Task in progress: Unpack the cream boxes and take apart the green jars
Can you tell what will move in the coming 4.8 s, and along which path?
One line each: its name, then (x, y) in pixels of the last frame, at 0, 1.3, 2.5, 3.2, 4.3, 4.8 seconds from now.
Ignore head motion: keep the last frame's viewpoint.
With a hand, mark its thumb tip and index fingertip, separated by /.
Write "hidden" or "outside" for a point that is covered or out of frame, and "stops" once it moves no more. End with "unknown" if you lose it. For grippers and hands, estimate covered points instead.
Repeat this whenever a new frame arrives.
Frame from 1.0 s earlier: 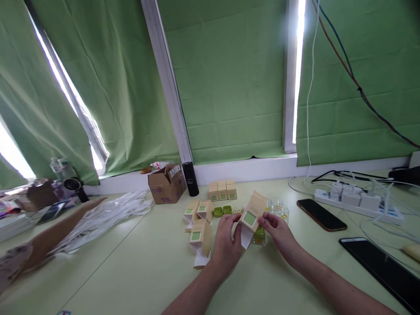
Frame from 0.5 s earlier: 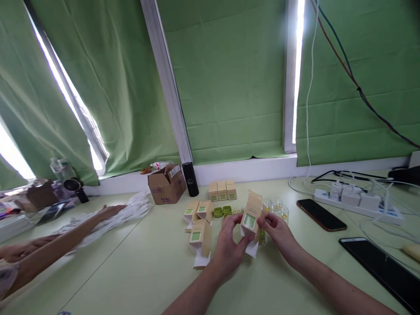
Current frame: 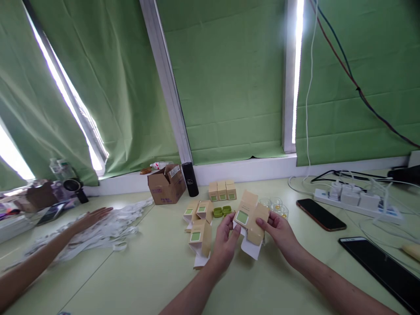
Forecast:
cream carton with green label: (251, 222) (246, 228) (176, 245) (183, 243) (183, 238) (183, 238)
green square jar lid: (258, 232) (258, 232) (258, 232) (258, 232) (254, 230) (250, 228)
clear square jar body: (259, 240) (259, 240) (259, 240) (259, 240) (254, 238) (250, 237)
left hand: (241, 224)/(242, 215) (229, 224)/(238, 228) (174, 242)/(168, 242) (185, 238)/(178, 242) (243, 239)/(248, 218) (241, 241)/(244, 220)
right hand: (257, 218)/(255, 213) (260, 225)/(258, 213) (260, 220)/(260, 214) (260, 220)/(260, 215) (259, 241)/(253, 222) (260, 235)/(255, 220)

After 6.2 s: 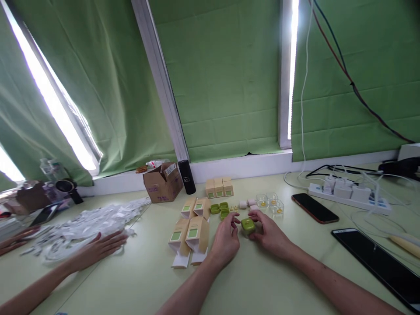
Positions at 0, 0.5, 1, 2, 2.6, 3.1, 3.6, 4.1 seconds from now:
green square jar lid: (248, 225) (246, 223) (243, 226) (240, 222) (229, 216) (230, 218) stops
clear square jar body: (249, 233) (247, 230) (244, 234) (246, 232) (251, 215) (267, 211) stops
white inner jar cup: hidden hidden hidden (244, 227) (234, 217) (236, 219) stops
left hand: (236, 232)/(240, 216) (238, 235)/(238, 214) (249, 238)/(241, 220) (233, 217)/(236, 218) (224, 208)/(223, 214) (227, 209)/(225, 215) stops
right hand: (252, 236)/(247, 217) (257, 230)/(250, 214) (250, 237)/(246, 216) (249, 235)/(247, 226) (256, 222)/(250, 209) (272, 215)/(266, 204) (270, 214)/(264, 210) (266, 211)/(265, 213)

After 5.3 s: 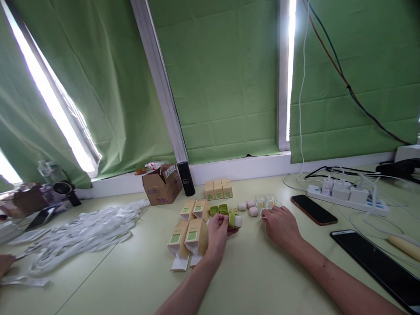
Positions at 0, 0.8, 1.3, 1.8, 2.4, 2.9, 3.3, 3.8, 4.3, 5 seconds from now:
green square jar lid: (232, 220) (238, 229) (241, 223) (244, 224) (240, 222) (241, 225) stops
white inner jar cup: (238, 221) (244, 229) (249, 220) (243, 217) (239, 215) (248, 225) stops
left hand: (231, 213)/(227, 220) (237, 221)/(233, 226) (237, 216)/(239, 224) (243, 221)/(243, 215) (238, 219)/(234, 209) (246, 234)/(242, 216) (244, 228)/(243, 215) (242, 228)/(243, 216) (243, 229)/(243, 218) (241, 228)/(246, 219)
right hand: (266, 217)/(266, 221) (250, 234)/(239, 221) (249, 227)/(245, 214) (255, 217)/(250, 211) (253, 218)/(249, 213) (250, 228)/(243, 218) stops

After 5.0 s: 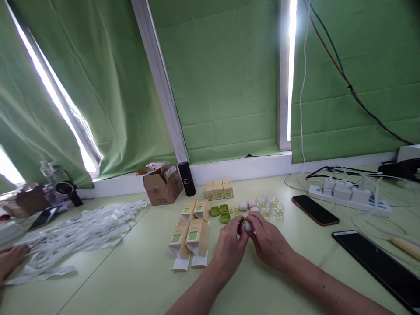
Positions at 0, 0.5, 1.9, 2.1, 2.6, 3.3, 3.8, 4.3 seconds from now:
green square jar lid: (241, 226) (245, 224) (233, 214) (231, 212) (229, 211) (227, 211) (229, 210) (236, 213)
white inner jar cup: (248, 226) (251, 220) (255, 212) (253, 207) (244, 212) stops
left hand: (242, 229)/(247, 219) (245, 232)/(246, 216) (232, 217)/(227, 207) (229, 215)/(225, 207) (227, 215)/(223, 206) (227, 214)/(222, 205) (231, 215)/(223, 206) (235, 215)/(232, 211)
right hand: (252, 231)/(243, 221) (252, 223)/(248, 216) (255, 216)/(256, 204) (256, 210)/(252, 202) (249, 213)/(241, 211) (251, 216)/(241, 209) (252, 216)/(245, 212) (248, 229)/(242, 212)

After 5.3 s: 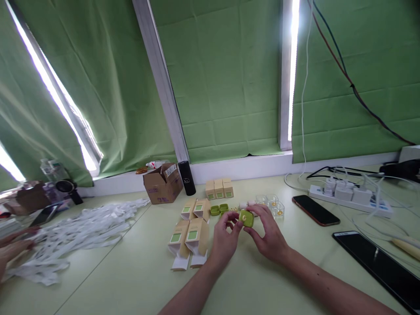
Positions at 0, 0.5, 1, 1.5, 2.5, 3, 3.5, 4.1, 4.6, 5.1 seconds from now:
left hand: (243, 218)/(240, 217) (241, 222)/(241, 217) (239, 221)/(241, 221) (240, 224)/(241, 226) (244, 225)/(240, 210) (245, 227)/(243, 211) (244, 230)/(243, 216) (246, 231)/(247, 218) (244, 230)/(246, 217) (243, 228)/(244, 216)
right hand: (248, 226)/(246, 210) (246, 227)/(246, 212) (246, 228)/(244, 214) (246, 230)/(244, 216) (251, 230)/(240, 214) (255, 228)/(245, 213) (253, 223)/(242, 219) (253, 222)/(247, 226) (253, 223)/(249, 230) (253, 223)/(249, 230)

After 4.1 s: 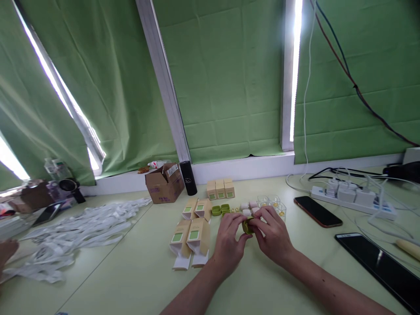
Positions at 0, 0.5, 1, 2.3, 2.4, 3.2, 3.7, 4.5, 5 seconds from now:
green square jar lid: (247, 226) (248, 224) (247, 223) (221, 205) (218, 206) (223, 209) (222, 206) (215, 218) (218, 219)
left hand: (247, 231)/(248, 218) (246, 230)/(247, 217) (244, 229)/(246, 216) (218, 206)/(218, 209) (215, 206)/(218, 212) (219, 207)/(224, 214) (219, 206)/(221, 212) (210, 219)/(215, 226) (210, 220)/(214, 226)
right hand: (255, 223)/(249, 226) (255, 223)/(251, 230) (255, 223)/(251, 230) (241, 212)/(239, 217) (238, 212)/(236, 216) (248, 228)/(247, 234) (249, 240)/(247, 246) stops

